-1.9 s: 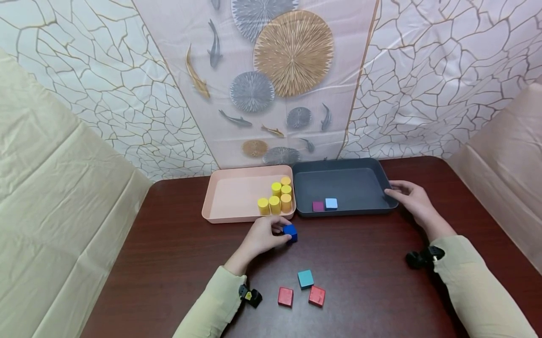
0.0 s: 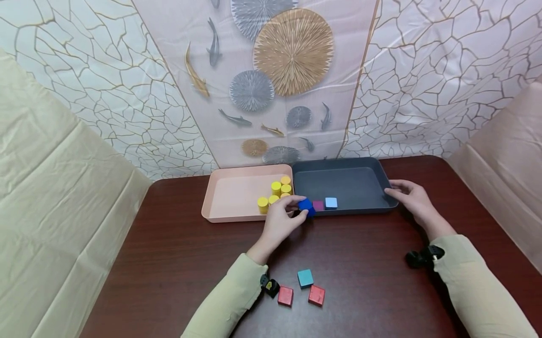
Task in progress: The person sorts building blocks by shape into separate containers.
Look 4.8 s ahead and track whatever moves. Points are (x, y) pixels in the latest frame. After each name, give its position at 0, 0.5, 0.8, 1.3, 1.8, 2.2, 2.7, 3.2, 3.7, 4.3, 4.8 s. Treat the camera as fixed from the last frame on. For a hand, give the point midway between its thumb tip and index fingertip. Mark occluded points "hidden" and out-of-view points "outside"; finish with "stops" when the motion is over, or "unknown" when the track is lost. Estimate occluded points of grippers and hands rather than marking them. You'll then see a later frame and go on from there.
dark blue cube: (307, 207) (314, 196) (318, 192) (320, 189) (322, 190) (321, 190) (322, 194) stops
left hand: (311, 205) (319, 194) (323, 190) (326, 187) (328, 187) (327, 188) (327, 191) (327, 193) (327, 193) (327, 192) (327, 188)

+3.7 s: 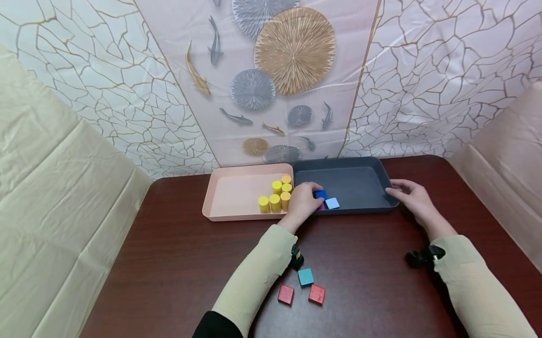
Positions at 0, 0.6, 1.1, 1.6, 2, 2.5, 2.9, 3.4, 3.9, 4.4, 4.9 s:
left hand: (328, 192) (328, 191) (328, 187) (330, 188) (331, 191) (323, 196) (313, 203) (303, 215) (295, 227) (295, 239) (295, 253)

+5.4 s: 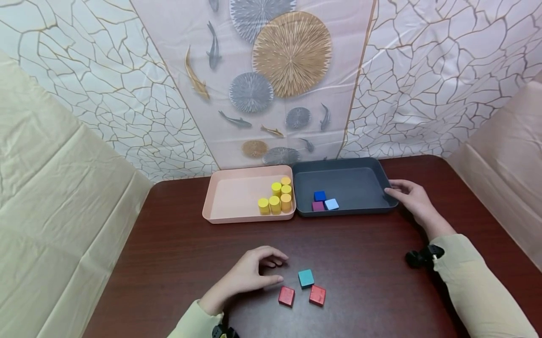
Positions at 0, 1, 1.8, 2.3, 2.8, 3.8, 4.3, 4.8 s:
red cube: (286, 296) (286, 296) (287, 296) (287, 292) (285, 281) (283, 254) (289, 239) (293, 228)
left hand: (291, 267) (291, 286) (291, 293) (290, 287) (288, 274) (288, 248) (292, 234) (296, 223)

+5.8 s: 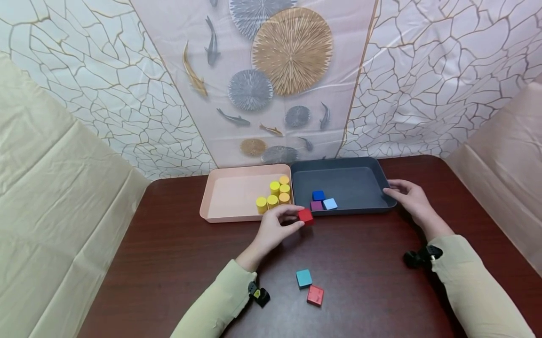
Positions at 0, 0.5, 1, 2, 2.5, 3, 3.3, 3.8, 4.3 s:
red cube: (306, 217) (312, 209) (320, 202) (329, 192) (329, 189) (330, 189) (331, 190) stops
left hand: (308, 215) (315, 208) (322, 200) (331, 190) (331, 186) (332, 186) (333, 189) stops

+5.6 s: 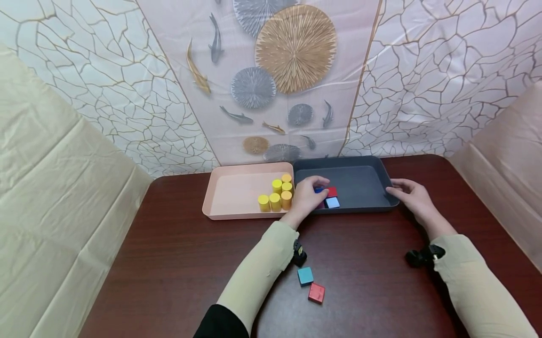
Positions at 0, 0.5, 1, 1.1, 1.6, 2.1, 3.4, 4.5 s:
left hand: (333, 185) (335, 186) (338, 190) (339, 192) (337, 201) (333, 211) (317, 241) (312, 264)

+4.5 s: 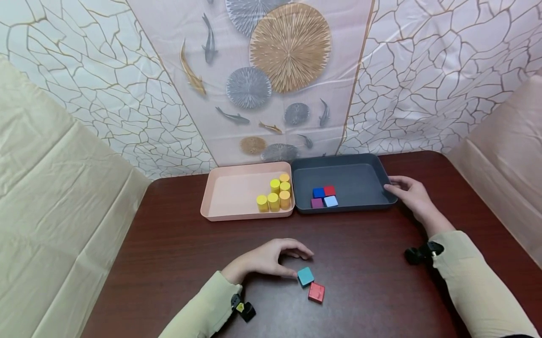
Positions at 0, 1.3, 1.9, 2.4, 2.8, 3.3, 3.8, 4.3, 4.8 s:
teal cube: (306, 276) (306, 277) (305, 276) (306, 274) (308, 270) (310, 253) (312, 234) (321, 222) (328, 211)
left hand: (311, 264) (311, 272) (311, 272) (312, 270) (313, 265) (314, 248) (317, 229) (324, 218) (330, 206)

